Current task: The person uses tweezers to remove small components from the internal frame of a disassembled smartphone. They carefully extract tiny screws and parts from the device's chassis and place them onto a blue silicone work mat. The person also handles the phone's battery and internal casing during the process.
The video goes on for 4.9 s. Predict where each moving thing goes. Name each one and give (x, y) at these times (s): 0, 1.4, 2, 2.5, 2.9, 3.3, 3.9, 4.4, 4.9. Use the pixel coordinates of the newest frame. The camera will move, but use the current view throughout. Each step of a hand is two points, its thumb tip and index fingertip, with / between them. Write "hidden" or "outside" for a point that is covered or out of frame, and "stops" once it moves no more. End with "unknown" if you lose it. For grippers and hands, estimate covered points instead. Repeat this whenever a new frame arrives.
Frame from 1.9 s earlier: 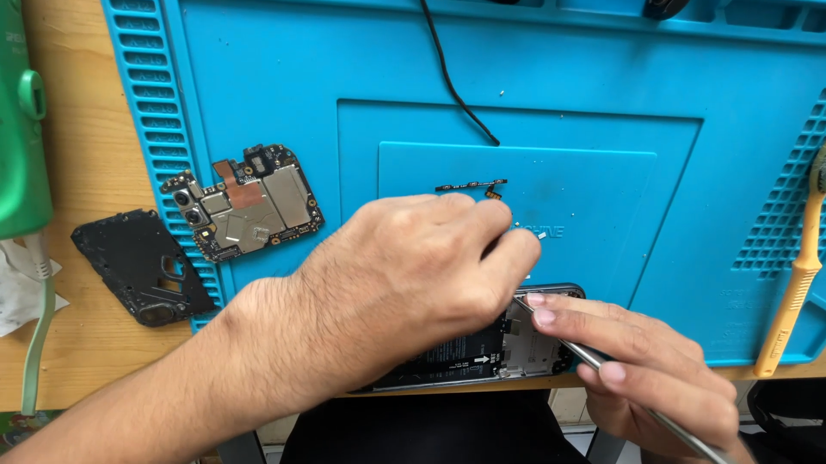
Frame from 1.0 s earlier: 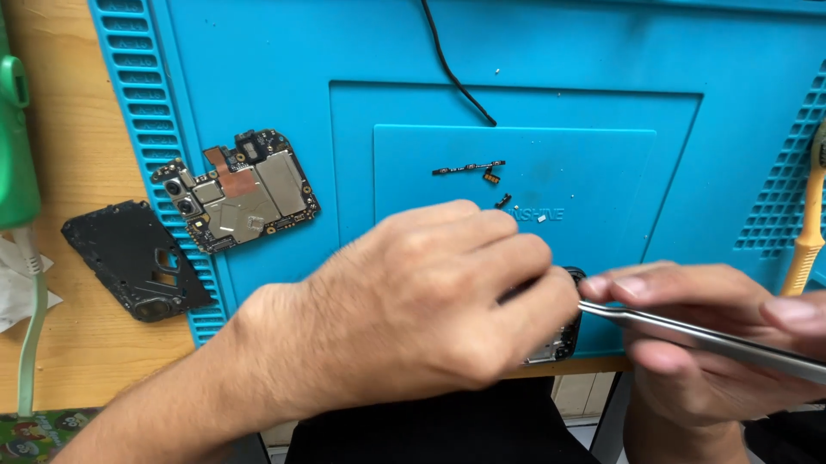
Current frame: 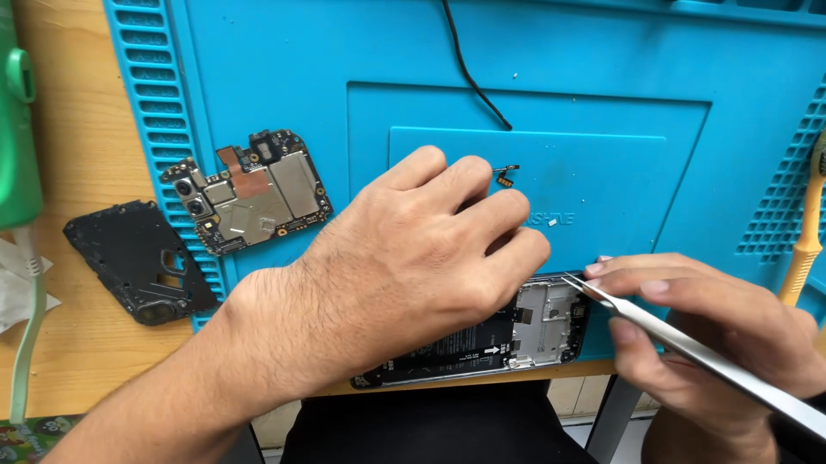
silver metal tweezers: (707, 358) (698, 351) (712, 354) (704, 327) (679, 356) (650, 369) (662, 373) (658, 370) (677, 356)
left hand: (499, 200)/(484, 256) (502, 195)/(491, 254) (493, 192)/(494, 248) (495, 194)/(495, 247) (499, 190)/(496, 246) (500, 191)/(497, 246) (510, 195)/(498, 251) (502, 197)/(498, 248) (520, 194)/(495, 243)
right hand: (616, 324)/(650, 291) (587, 311)/(587, 286) (591, 303)/(593, 290) (599, 306)/(597, 283) (585, 311)/(586, 289) (584, 323)/(586, 302) (587, 312)/(579, 302) (587, 318)/(579, 304) (559, 310)/(566, 302)

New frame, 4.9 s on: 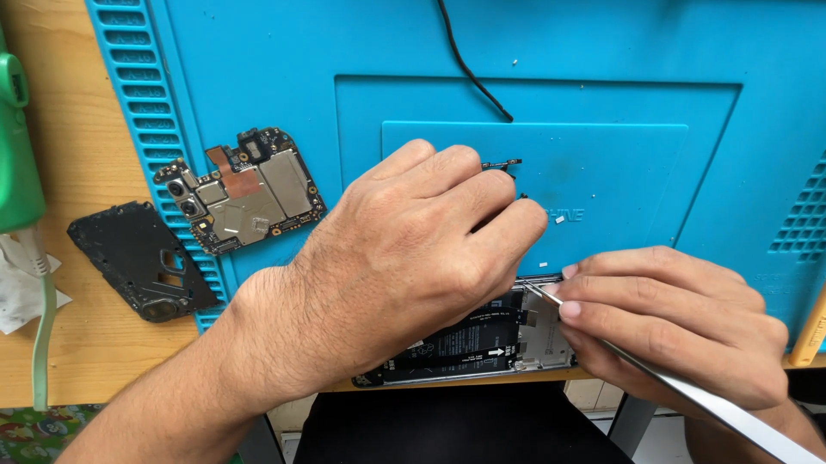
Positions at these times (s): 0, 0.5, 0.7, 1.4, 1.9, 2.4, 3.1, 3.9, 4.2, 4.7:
silver metal tweezers: (665, 376) (628, 388) (656, 378) (660, 381) (669, 399) (675, 392) (808, 366) (760, 285) stops
opened black smartphone chassis with battery: (469, 335) (469, 335) (469, 335) (469, 335) (469, 335) (469, 335) (474, 333) outside outside outside
left hand: (509, 193)/(481, 245) (501, 200)/(491, 244) (508, 193)/(492, 242) (527, 214)/(495, 240) (535, 224)/(522, 262) (518, 207)/(515, 256) (529, 402)/(505, 275) outside outside outside
right hand: (552, 315)/(561, 306) (562, 323)/(552, 318) (565, 323)/(561, 312) (584, 313)/(581, 302) (578, 317)/(580, 307) (582, 320)/(582, 308) (652, 315)/(671, 279) (624, 462)/(611, 432) outside outside

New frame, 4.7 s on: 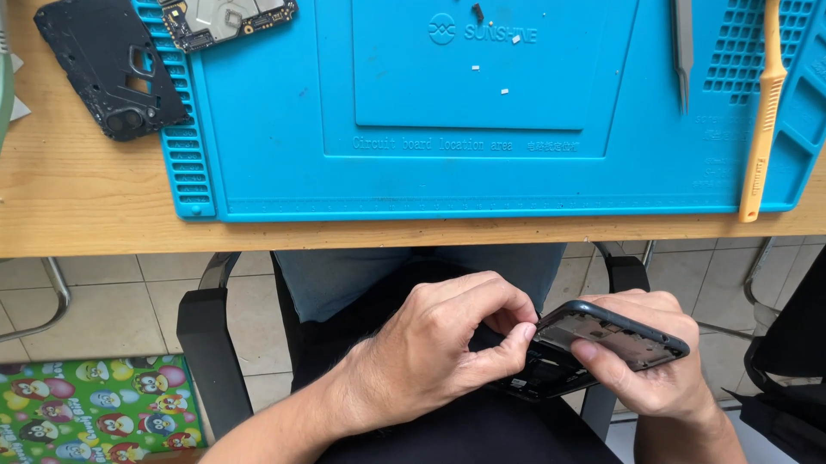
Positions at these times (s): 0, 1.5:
opened black smartphone chassis with battery: (581, 351) (544, 396)
left hand: (529, 330)/(524, 326) (520, 362)/(498, 362)
right hand: (574, 339)/(572, 338) (541, 366)/(582, 377)

